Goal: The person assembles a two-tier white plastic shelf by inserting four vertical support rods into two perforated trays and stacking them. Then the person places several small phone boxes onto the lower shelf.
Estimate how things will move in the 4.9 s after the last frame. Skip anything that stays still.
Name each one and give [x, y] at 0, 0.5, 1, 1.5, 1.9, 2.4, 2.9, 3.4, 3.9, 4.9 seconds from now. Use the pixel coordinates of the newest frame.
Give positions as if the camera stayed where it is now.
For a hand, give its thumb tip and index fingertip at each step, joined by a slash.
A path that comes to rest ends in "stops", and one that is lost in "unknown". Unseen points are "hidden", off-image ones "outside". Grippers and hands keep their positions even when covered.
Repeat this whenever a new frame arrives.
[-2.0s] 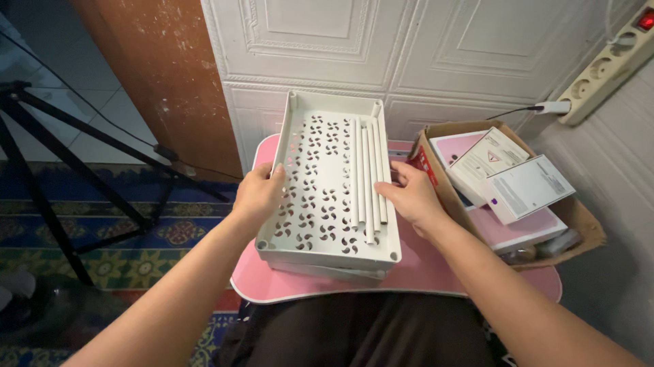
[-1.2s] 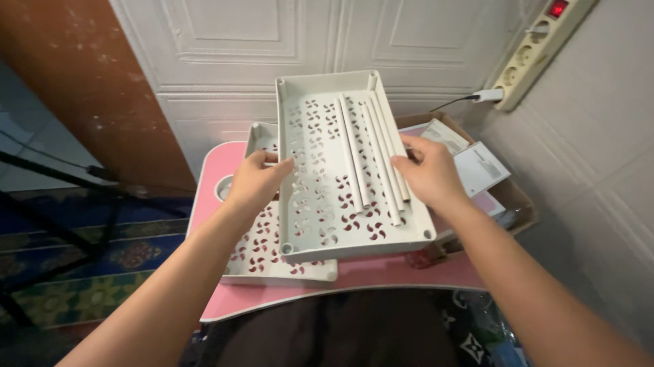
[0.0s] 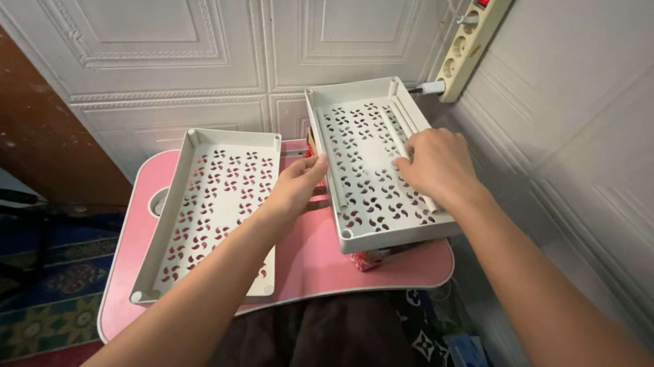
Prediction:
white perforated plastic tray: [378, 163] [365, 166] [365, 166] [365, 166] [365, 166] [365, 166] [365, 166] [385, 164] [326, 157] [256, 212]
white perforated plastic tray: [215, 214] [215, 214] [208, 222] [186, 231] [169, 228] [139, 227] [152, 228] [152, 228] [152, 228] [128, 231]
white plastic support rod: [409, 158] [368, 110] [163, 120] [193, 140] [246, 180] [192, 188] [249, 134] [430, 117] [383, 133] [284, 166]
left hand: [324, 156]/[330, 162] [300, 164]/[304, 166] [154, 261]/[127, 241] [106, 257]/[111, 238] [70, 247]/[76, 240] [82, 279]/[75, 270] [148, 197]/[132, 182] [353, 175]/[351, 181] [266, 179]/[262, 163] [194, 239]/[182, 215]
right hand: [397, 166]/[411, 160] [373, 128]/[382, 122] [175, 147]/[182, 151] [205, 171]/[211, 170] [223, 198]/[247, 189] [181, 216]/[185, 198] [245, 161]/[248, 157] [426, 139]/[430, 134] [386, 147]/[389, 143] [287, 190]/[296, 186]

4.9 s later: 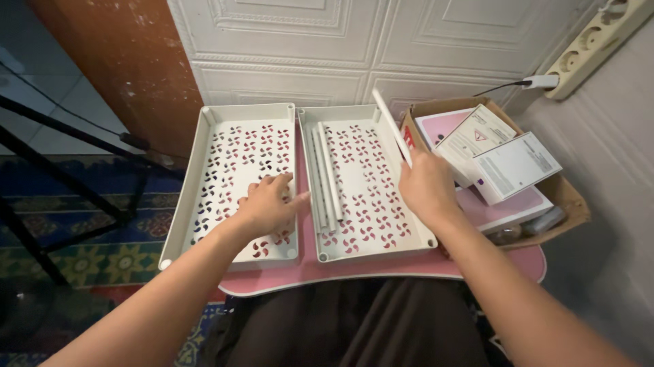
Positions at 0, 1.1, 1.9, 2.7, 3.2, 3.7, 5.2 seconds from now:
white perforated plastic tray: [361, 183] [346, 172] stops
white perforated plastic tray: [241, 186] [240, 161] stops
white plastic support rod: [401, 141] [341, 56] [290, 33] [294, 39] [293, 38] [288, 30] [285, 37]
left hand: [304, 200]/[287, 178] [309, 153]/[292, 129] [301, 155]/[290, 122] [304, 155]/[293, 122] [305, 156]/[291, 120] [303, 157]/[292, 123] [320, 196]/[300, 161]
right hand: [401, 165]/[408, 162] [321, 84]/[322, 87] [288, 80]/[297, 80] [293, 88]/[299, 87] [290, 63]/[300, 71] [291, 51]/[288, 62] [324, 178]/[344, 181]

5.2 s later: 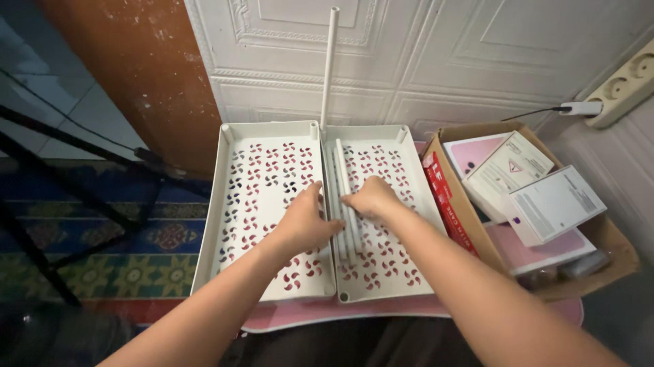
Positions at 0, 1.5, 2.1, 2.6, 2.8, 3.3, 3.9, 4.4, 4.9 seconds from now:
white plastic support rod: [348, 196] [443, 84] [419, 77] [417, 74] [413, 76] [416, 68] [417, 68] [416, 75] [415, 84]
left hand: [341, 225]/[320, 185] [314, 216]/[313, 194] [309, 210]/[309, 177] [307, 208]/[310, 179] [307, 210]/[309, 179] [308, 175]/[295, 139] [306, 172]/[296, 146] [303, 178]/[295, 147] [297, 182]/[290, 151]
right hand: [344, 201]/[364, 204] [422, 99]/[425, 99] [405, 94]/[411, 92] [402, 99]/[407, 92] [400, 99]/[405, 95] [402, 79]/[408, 80] [405, 82]/[405, 85] [402, 89]/[399, 94] [404, 73]/[406, 100]

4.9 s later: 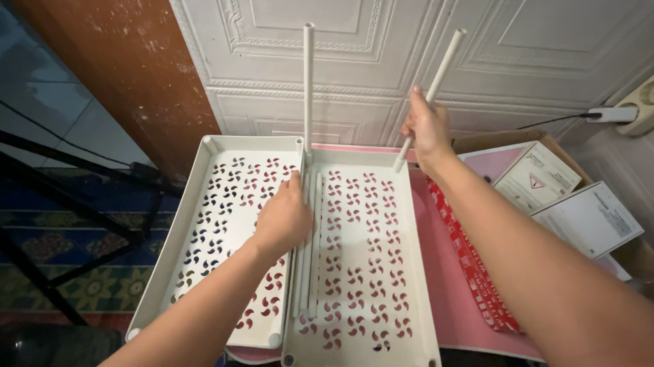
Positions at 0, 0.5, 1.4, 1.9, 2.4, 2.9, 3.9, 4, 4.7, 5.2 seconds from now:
white plastic support rod: hidden hidden hidden hidden hidden hidden hidden hidden [341, 234] [385, 217]
white plastic support rod: hidden hidden hidden hidden hidden hidden hidden hidden [338, 211] [374, 188]
left hand: [298, 207]/[291, 172] [305, 207]/[294, 173] [304, 209]/[292, 175] [303, 208]/[292, 173] [304, 209]/[293, 174] [306, 212]/[295, 174] [303, 208]/[293, 171] [301, 207]/[291, 170] [309, 235]/[294, 203] [381, 231]/[365, 206]
right hand: [417, 87]/[419, 116] [422, 85]/[421, 124] [417, 97]/[411, 136] [375, 142]/[398, 131] [298, 90]/[303, 116] [291, 86]/[307, 121] [317, 159]/[328, 148] [325, 182]/[337, 170] [333, 216]/[346, 209] [383, 181]/[371, 176]

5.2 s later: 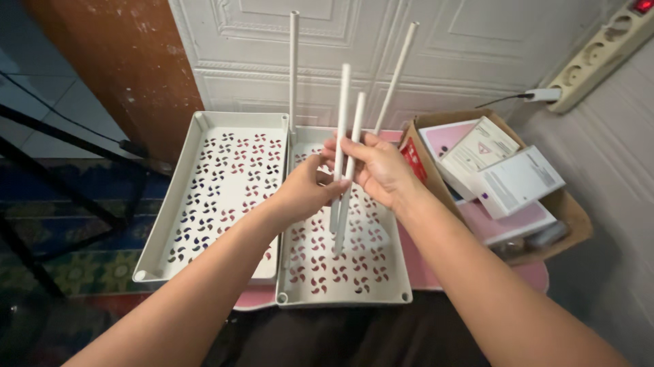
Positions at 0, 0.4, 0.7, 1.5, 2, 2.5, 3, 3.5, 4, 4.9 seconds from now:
white perforated plastic tray: [225, 194] [225, 194] [225, 194] [221, 193] [214, 206] [196, 218] [356, 205] [483, 174] [505, 170] [496, 172]
white plastic support rod: [349, 171] [426, 168] [457, 182] [387, 175] [305, 193] [306, 200] [456, 173] [586, 167] [579, 143] [362, 178]
white plastic support rod: [340, 148] [312, 145] [348, 191] [188, 172] [146, 208] [89, 212] [254, 176] [414, 161] [423, 159] [257, 175]
left hand: [346, 182]/[334, 165] [326, 186]/[327, 178] [347, 221]/[350, 215] [216, 201]/[174, 185] [142, 230]/[140, 227] [91, 229]/[88, 222] [278, 209]/[273, 200] [443, 178]/[432, 190] [459, 168]/[435, 172] [278, 197]/[263, 202]
right hand: [347, 141]/[338, 138] [438, 131]/[415, 134] [465, 151]/[442, 169] [373, 184]/[388, 181] [280, 199]/[295, 199] [261, 175]/[287, 181] [439, 145]/[436, 154] [549, 150]/[547, 155] [550, 139]/[567, 131] [366, 195]/[365, 194]

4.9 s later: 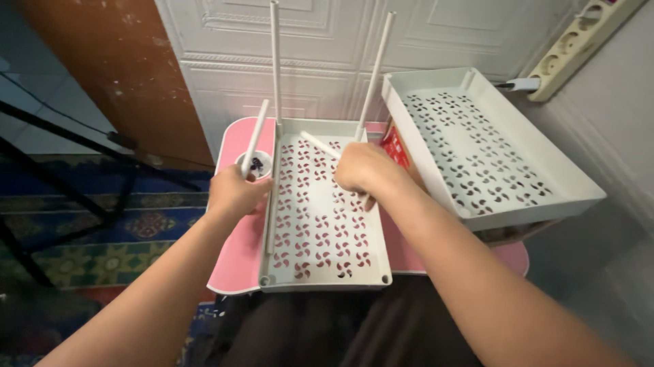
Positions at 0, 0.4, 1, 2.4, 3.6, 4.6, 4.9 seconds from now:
white perforated plastic tray: [323, 207] [308, 211] [290, 191] [286, 148] [283, 157] [275, 161] [275, 161]
white plastic support rod: [349, 161] [335, 160] [321, 145] [374, 123] [412, 113] [408, 130] [396, 128]
white plastic support rod: [247, 163] [249, 173] [263, 194] [304, 162] [269, 170] [284, 119] [307, 144]
left hand: [269, 184]/[254, 189] [250, 195]/[243, 192] [260, 223]/[257, 211] [293, 176]/[283, 174] [273, 190]/[255, 192] [281, 133]/[304, 134] [318, 169]/[311, 167]
right hand: [353, 176]/[352, 177] [333, 171]/[335, 169] [310, 146]/[315, 149] [349, 111]/[334, 129] [413, 85]/[400, 130] [408, 106]/[397, 146] [392, 108]/[385, 149]

